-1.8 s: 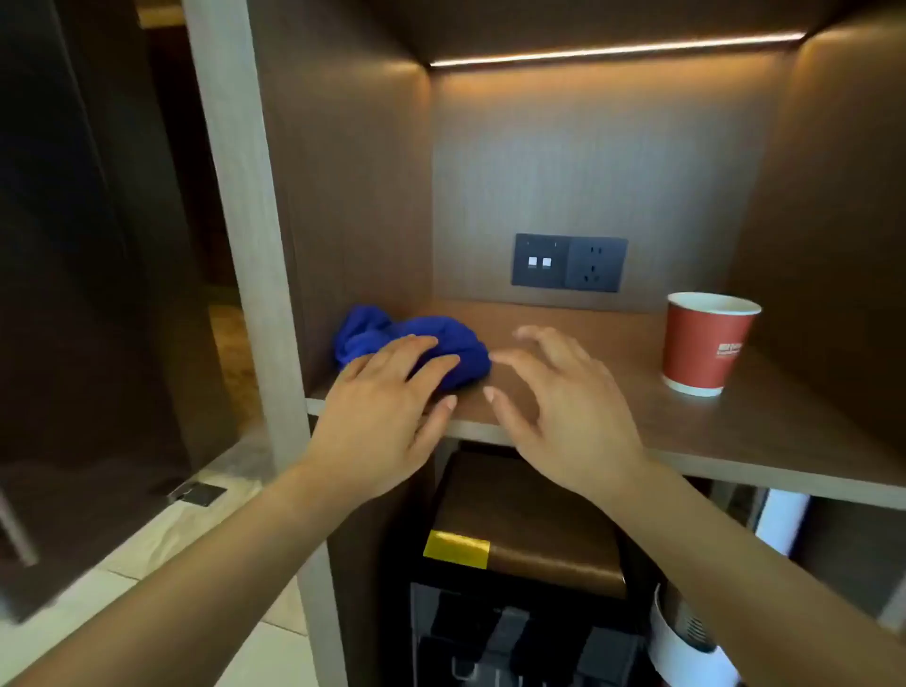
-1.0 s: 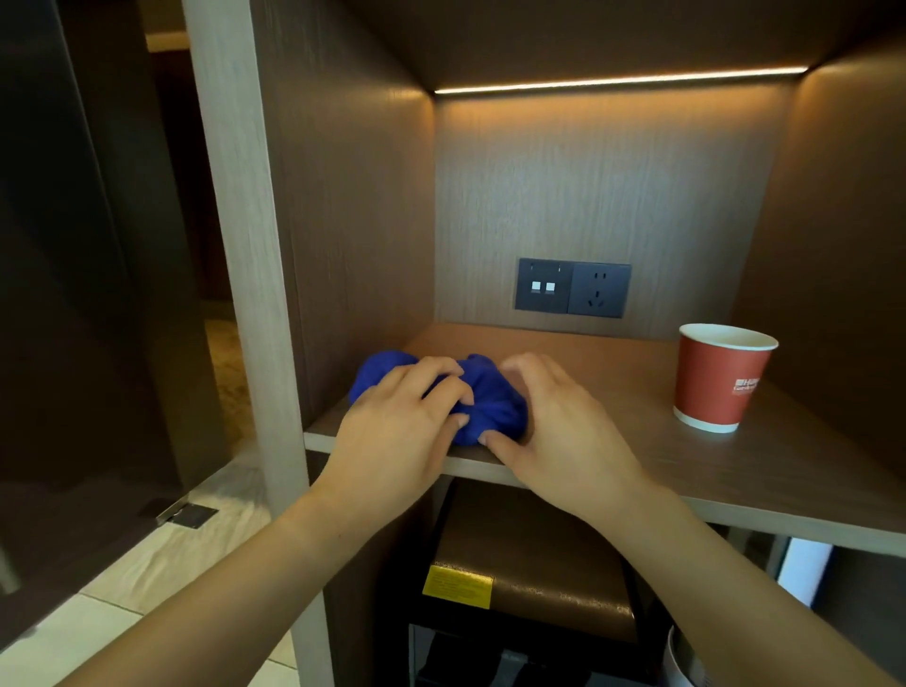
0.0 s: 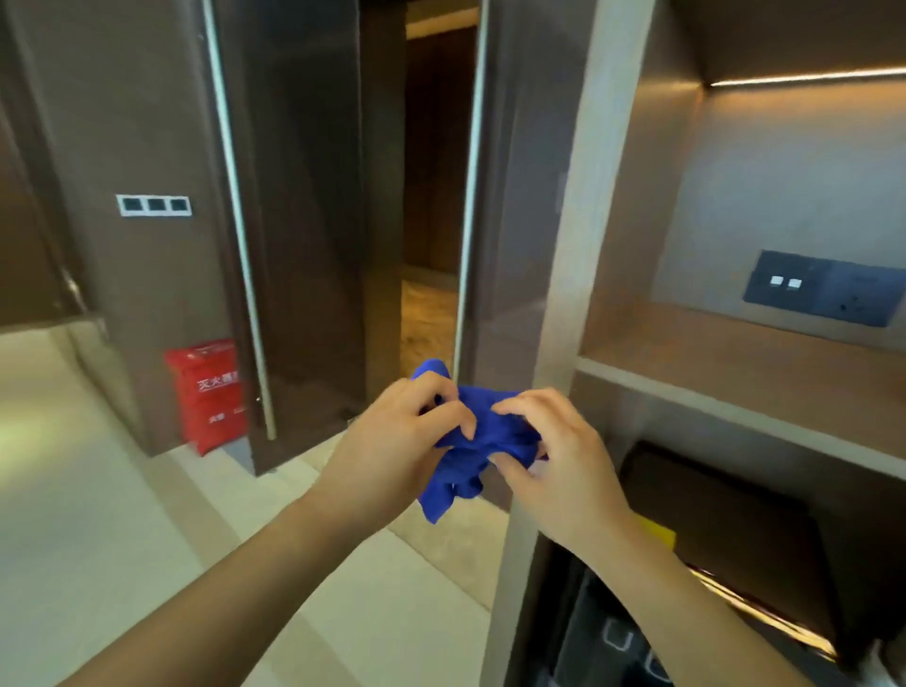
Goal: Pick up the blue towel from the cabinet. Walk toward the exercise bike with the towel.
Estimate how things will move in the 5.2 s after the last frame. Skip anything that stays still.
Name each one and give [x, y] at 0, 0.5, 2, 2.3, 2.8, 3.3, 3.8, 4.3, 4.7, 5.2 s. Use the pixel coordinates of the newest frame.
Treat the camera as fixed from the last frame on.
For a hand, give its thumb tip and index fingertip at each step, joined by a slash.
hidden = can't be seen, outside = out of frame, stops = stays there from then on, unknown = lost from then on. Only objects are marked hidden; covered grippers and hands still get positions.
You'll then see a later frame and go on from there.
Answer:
blue towel: [467, 439] outside hidden hidden hidden hidden hidden hidden hidden hidden
left hand: [427, 454]/[463, 436] outside unknown
right hand: [498, 458]/[491, 413] outside unknown

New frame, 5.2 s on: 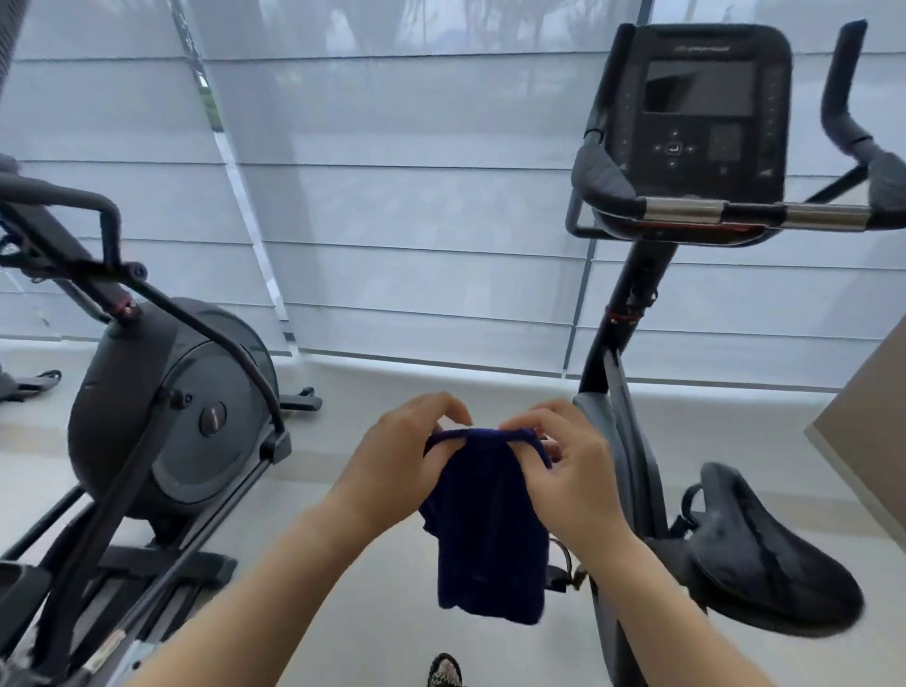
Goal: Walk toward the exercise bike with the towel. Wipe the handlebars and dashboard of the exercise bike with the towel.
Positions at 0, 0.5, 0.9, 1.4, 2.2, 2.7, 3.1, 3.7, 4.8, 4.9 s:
blue towel: [487, 521] [435, 275] [430, 232] [452, 188] [502, 164] [504, 156] [505, 152] [513, 144] [566, 163] [568, 166]
left hand: [457, 437]/[471, 429] [432, 230]/[447, 230] [436, 179]/[449, 177] [454, 175]/[462, 167] [525, 137]/[526, 131] [526, 125]/[527, 122] [526, 135]/[528, 132] [543, 106]/[536, 95] [583, 125]/[607, 107] [586, 131]/[607, 107]
right hand: [514, 440]/[499, 435] [465, 261]/[458, 249] [438, 235]/[446, 214] [485, 180]/[478, 163] [520, 157]/[521, 154] [527, 152]/[523, 142] [525, 132]/[526, 112] [528, 139]/[531, 121] [582, 158]/[617, 128] [589, 157]/[617, 130]

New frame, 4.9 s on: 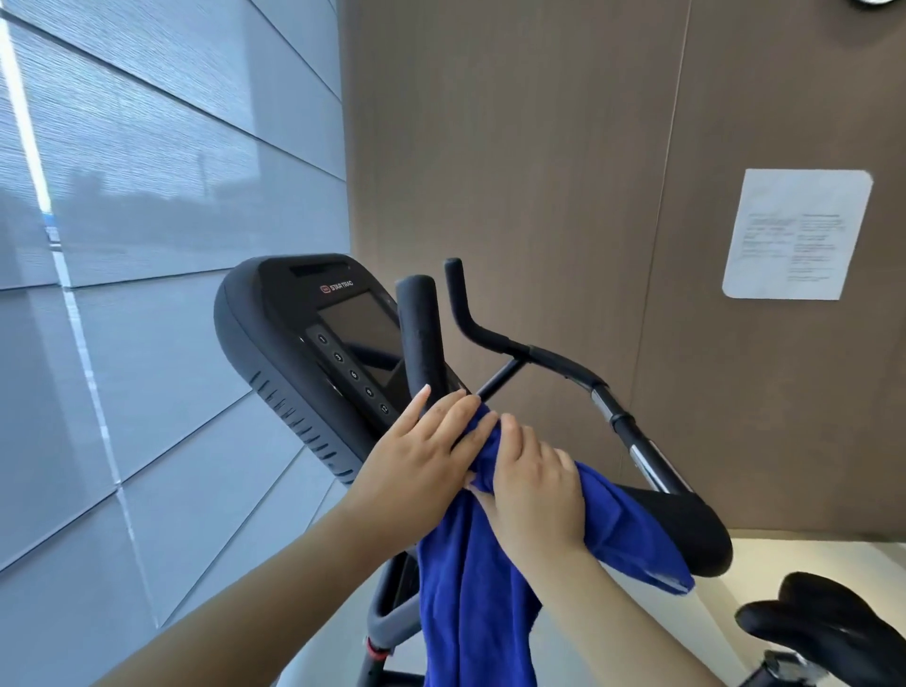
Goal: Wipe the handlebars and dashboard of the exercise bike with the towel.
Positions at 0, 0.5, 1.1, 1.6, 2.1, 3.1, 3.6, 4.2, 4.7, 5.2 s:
blue towel: [484, 552] [489, 560] [503, 537] [496, 512] [399, 439] [422, 509] [443, 528] [516, 553] [536, 557] [522, 552]
left hand: [471, 472]/[481, 414] [486, 455]/[482, 423] [507, 430]/[501, 421] [479, 439]/[491, 417] [383, 337]/[428, 281] [407, 423]/[450, 382] [409, 476]/[452, 422] [488, 460]/[520, 419] [503, 524]/[525, 442] [483, 494]/[505, 438]
right hand: [470, 506]/[512, 438] [477, 492]/[517, 425] [494, 496]/[525, 444] [495, 500]/[501, 432] [381, 349]/[451, 276] [426, 455]/[477, 439] [480, 505]/[499, 439] [517, 449]/[536, 383] [523, 514]/[540, 457] [533, 514]/[541, 461]

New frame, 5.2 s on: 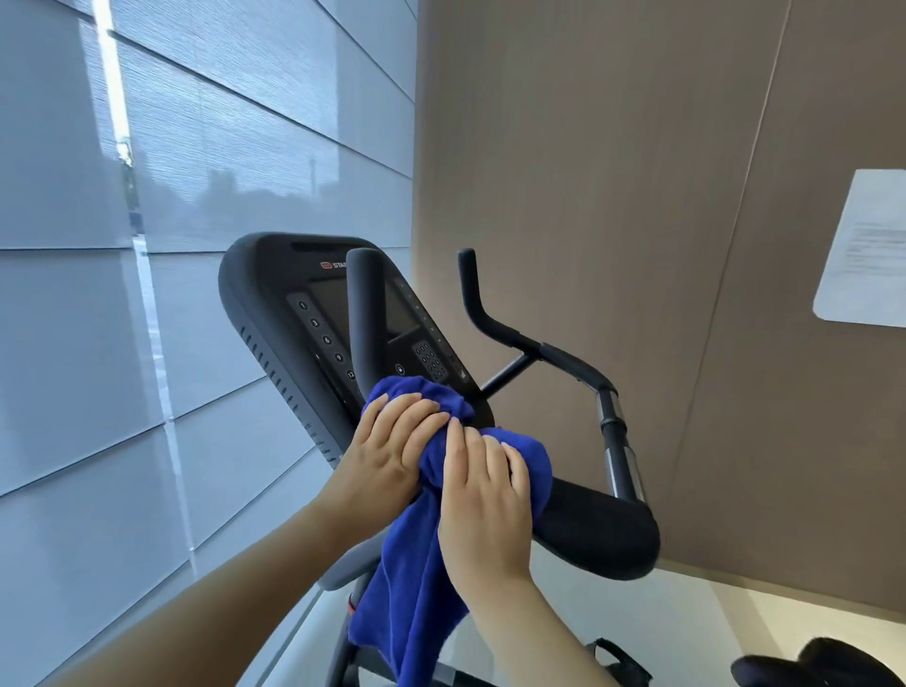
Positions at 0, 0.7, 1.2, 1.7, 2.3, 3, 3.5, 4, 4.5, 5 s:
blue towel: [429, 517] [422, 518] [395, 479] [346, 426] [349, 406] [478, 537] [439, 549] [468, 581] [530, 586] [591, 602]
left hand: [409, 459]/[435, 410] [387, 448]/[440, 421] [377, 399]/[412, 379] [341, 332]/[385, 301] [333, 321]/[368, 264] [459, 492]/[463, 405] [467, 490]/[475, 414] [474, 505]/[483, 437] [547, 511]/[537, 459] [617, 515]/[579, 464]
right hand: [449, 485]/[463, 436] [462, 495]/[458, 445] [424, 448]/[429, 388] [342, 360]/[394, 307] [358, 336]/[381, 275] [476, 461]/[456, 402] [452, 500]/[466, 425] [506, 514]/[494, 441] [566, 517]/[555, 455] [615, 503]/[585, 457]

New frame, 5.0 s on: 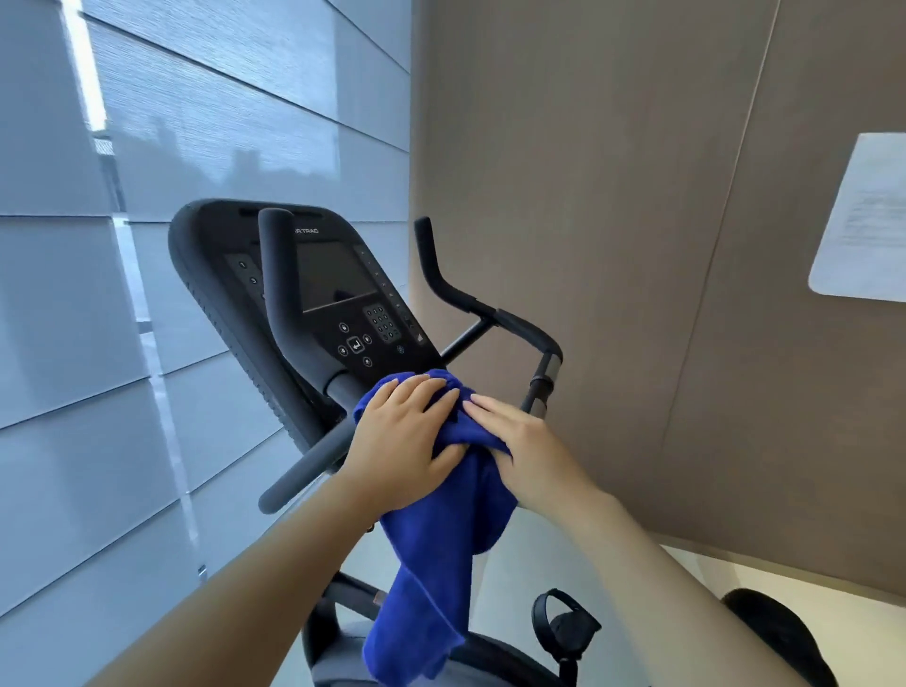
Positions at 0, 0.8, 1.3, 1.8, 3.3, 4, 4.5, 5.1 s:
blue towel: [446, 513] [476, 545] [474, 535] [472, 539] [504, 527] [499, 540] [514, 534] [549, 490]
left hand: [465, 438]/[455, 401] [502, 503]/[471, 394] [501, 489]/[485, 411] [492, 435]/[481, 402] [450, 422]/[436, 388] [476, 451]/[466, 403] [495, 452]/[479, 397] [519, 445]/[509, 428]
right hand: [484, 435]/[464, 396] [484, 435]/[474, 395] [491, 457]/[487, 416] [499, 448]/[488, 410] [446, 441]/[441, 401] [492, 453]/[472, 423] [499, 444]/[477, 421] [525, 448]/[509, 408]

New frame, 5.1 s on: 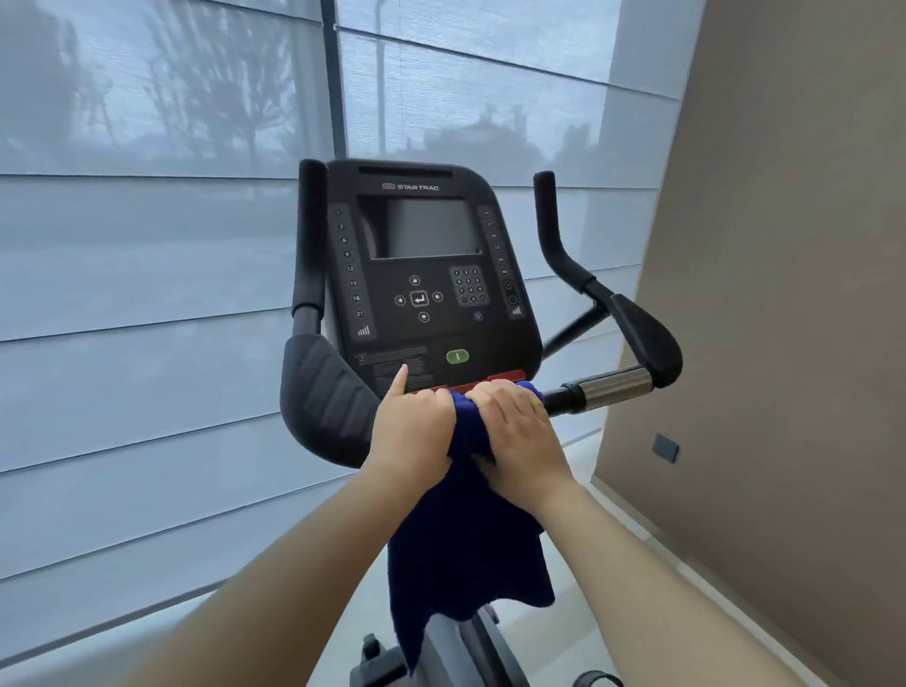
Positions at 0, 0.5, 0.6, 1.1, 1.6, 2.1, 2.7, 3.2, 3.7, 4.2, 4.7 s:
blue towel: [467, 510] [523, 463] [523, 457] [478, 487] [517, 491] [542, 470] [629, 448] [628, 453] [636, 436] [702, 373] [685, 385]
left hand: [449, 440]/[440, 415] [493, 432]/[501, 419] [492, 437]/[503, 423] [455, 431]/[460, 432] [477, 404]/[478, 394] [505, 444]/[495, 398] [585, 393]/[587, 371] [583, 395]/[595, 381] [598, 406]/[594, 365] [687, 361]/[669, 318] [671, 349]/[642, 315]
right hand: [480, 453]/[472, 398] [515, 422]/[521, 391] [515, 424]/[521, 392] [491, 446]/[493, 402] [507, 427]/[505, 400] [544, 431]/[532, 394] [621, 395]/[610, 359] [611, 388]/[612, 381] [636, 396]/[618, 369] [694, 313]/[679, 305] [681, 350]/[668, 314]

